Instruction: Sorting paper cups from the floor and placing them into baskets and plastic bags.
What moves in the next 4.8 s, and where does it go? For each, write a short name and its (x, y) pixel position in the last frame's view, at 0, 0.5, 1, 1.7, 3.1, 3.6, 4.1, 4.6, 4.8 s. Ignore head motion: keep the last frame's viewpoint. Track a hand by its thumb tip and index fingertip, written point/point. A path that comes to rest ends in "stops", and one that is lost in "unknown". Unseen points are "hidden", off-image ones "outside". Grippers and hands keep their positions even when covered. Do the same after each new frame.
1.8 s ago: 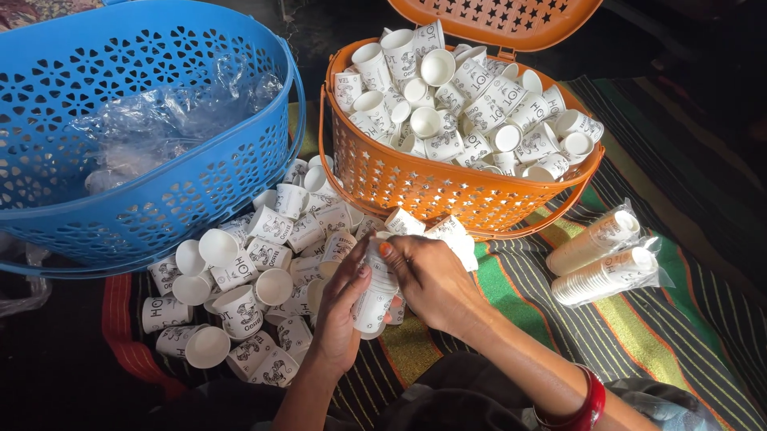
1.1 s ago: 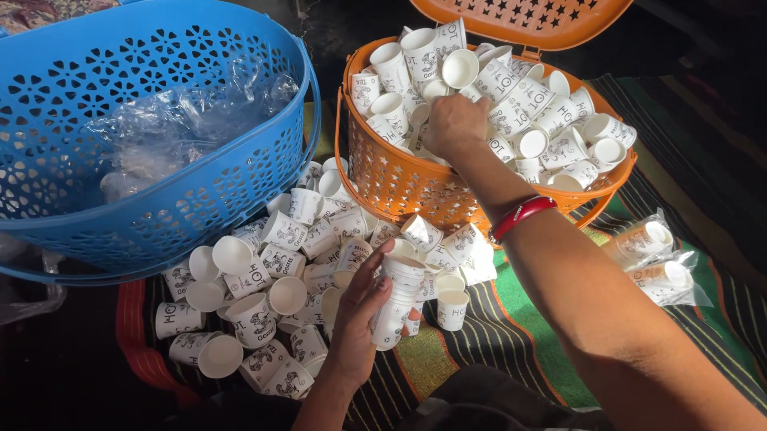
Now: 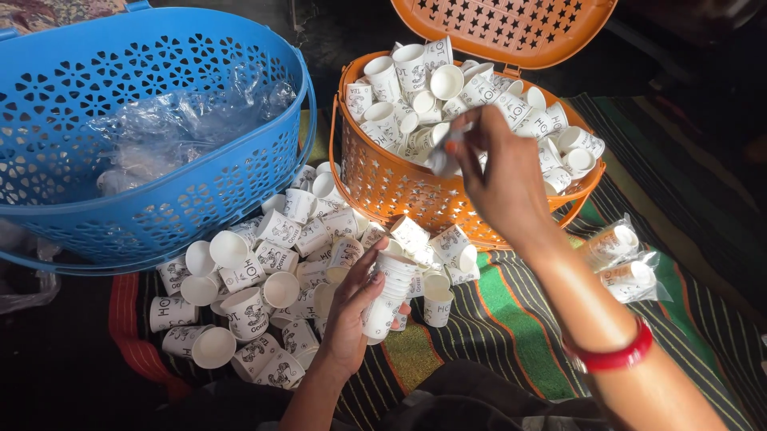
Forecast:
white printed paper cup: (447, 153) (413, 249) hidden hidden hidden hidden hidden hidden hidden
white printed paper cup: hidden (446, 138) (446, 138) (425, 142) (417, 239) hidden hidden hidden hidden
white printed paper cup: hidden hidden hidden hidden (446, 137) (429, 128) (433, 123) (416, 225) (421, 226)
left hand: (378, 276)/(384, 240) (389, 283)/(395, 247) (384, 277)/(387, 243) (387, 281)/(391, 246) (396, 282)/(399, 245) (387, 279)/(391, 243) (387, 274)/(390, 238) (390, 274)/(392, 238) (393, 272)/(394, 239)
right hand: (450, 146)/(460, 127) (416, 241)/(417, 231) (407, 191)/(415, 194) (431, 134)/(437, 116) (407, 239)/(410, 220) (423, 124)/(425, 115) (444, 128)/(435, 121) (437, 225)/(432, 207) (436, 223)/(433, 208)

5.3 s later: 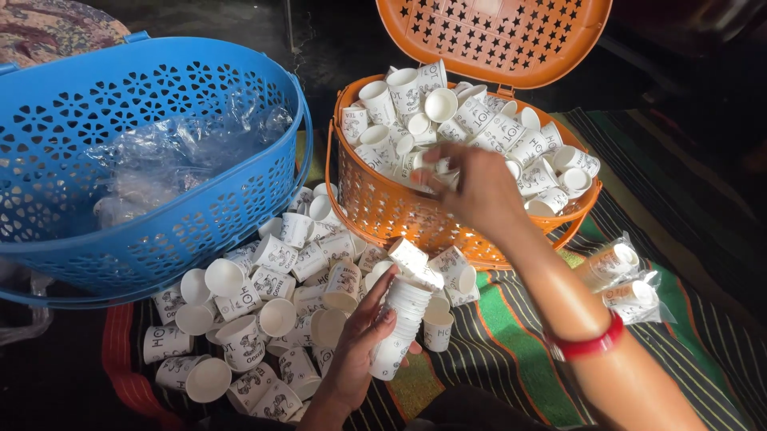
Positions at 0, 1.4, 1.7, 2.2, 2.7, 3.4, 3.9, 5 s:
white printed paper cup: hidden (443, 131) (465, 174) (430, 266) (412, 288) hidden hidden hidden
white printed paper cup: hidden hidden hidden (495, 193) (495, 193) (514, 179) (415, 261) hidden
white printed paper cup: hidden hidden hidden (466, 176) (466, 176) (466, 176) (466, 176) (443, 165)
right hand: (414, 180)/(428, 159) (459, 149)/(436, 113) (475, 195)/(492, 147) (450, 264)/(447, 244) (424, 281)/(420, 268) (519, 196)/(523, 189) (430, 257)/(426, 246) (445, 159)/(455, 136)

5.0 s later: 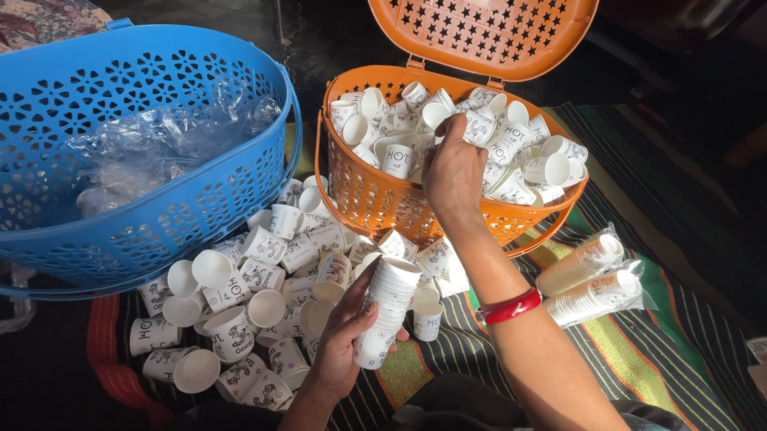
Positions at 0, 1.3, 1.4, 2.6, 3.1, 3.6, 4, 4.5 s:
white printed paper cup: (436, 158) (406, 250) (403, 257) hidden hidden hidden hidden hidden
white printed paper cup: hidden (431, 150) (431, 150) (442, 140) (425, 227) (409, 268) hidden hidden
right hand: (438, 152)/(448, 128) (421, 239)/(423, 224) (413, 245)/(412, 233) (434, 146)/(448, 126) (450, 218)/(452, 194) (419, 272)/(402, 264) (493, 180)/(504, 164) (484, 199)/(498, 158)

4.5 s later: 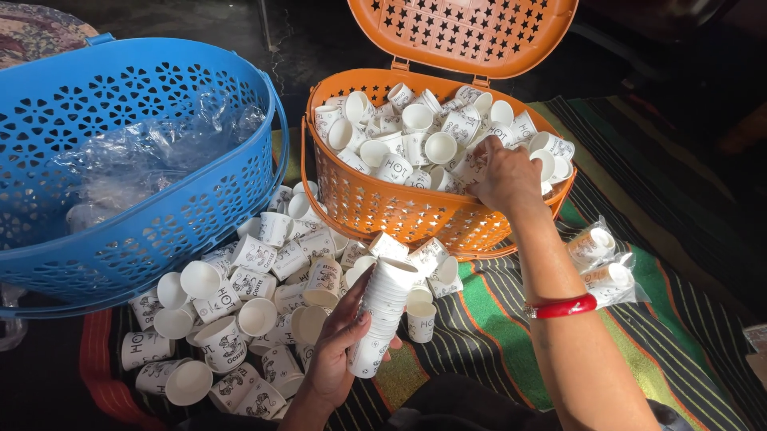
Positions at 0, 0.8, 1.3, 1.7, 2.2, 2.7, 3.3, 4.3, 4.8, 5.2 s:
stack of nested paper cups: (380, 320) (376, 317) (380, 318) (376, 311) (376, 310) (374, 311) (372, 306) (370, 305) (375, 307) (377, 316)
white printed paper cup: (472, 170) (399, 246) (399, 262) hidden hidden hidden hidden hidden hidden hidden
white printed paper cup: hidden (409, 149) (409, 149) (409, 149) (403, 151) (394, 232) hidden hidden hidden hidden
white printed paper cup: hidden hidden hidden hidden hidden hidden hidden (435, 151) (399, 214) (408, 239)
left hand: (366, 314)/(372, 271) (361, 313)/(369, 269) (363, 313)/(374, 271) (356, 307)/(369, 268) (356, 307)/(368, 267) (354, 306)/(367, 266) (353, 305)/(365, 266) (349, 305)/(362, 265) (353, 307)/(365, 268) (360, 313)/(374, 273)
right hand: (468, 196)/(480, 155) (397, 254)/(413, 218) (392, 261)/(392, 238) (401, 193)/(402, 175) (399, 158)/(399, 138) (409, 228)/(406, 197) (413, 190)/(410, 183) (432, 159)/(432, 155) (431, 207)/(426, 187) (431, 235)/(424, 217)

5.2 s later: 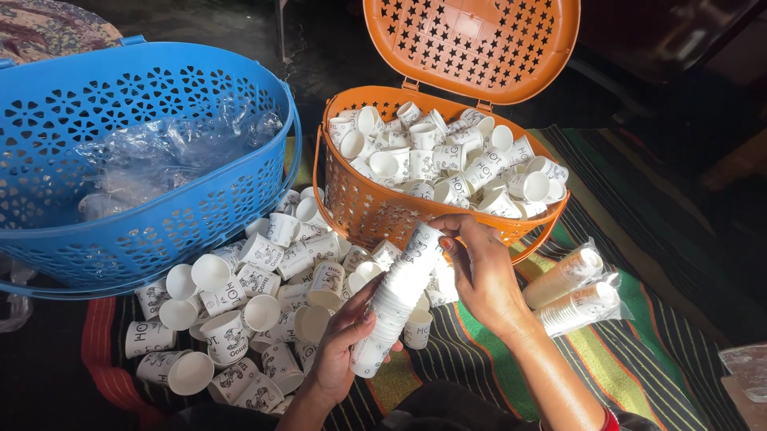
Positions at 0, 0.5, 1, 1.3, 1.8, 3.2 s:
stack of nested paper cups: (386, 318) (390, 303) (419, 304) (432, 305) (442, 297) (432, 291)
left hand: (371, 314)/(384, 277) (379, 317)/(374, 270) (409, 331)/(399, 284) (415, 189)/(412, 174) (404, 179)/(404, 154) (416, 160)/(434, 139)
right hand: (444, 243)/(438, 225) (398, 336)/(421, 266) (400, 349)/(399, 304) (402, 340)/(405, 303) (413, 319)/(421, 296) (408, 315)/(420, 284)

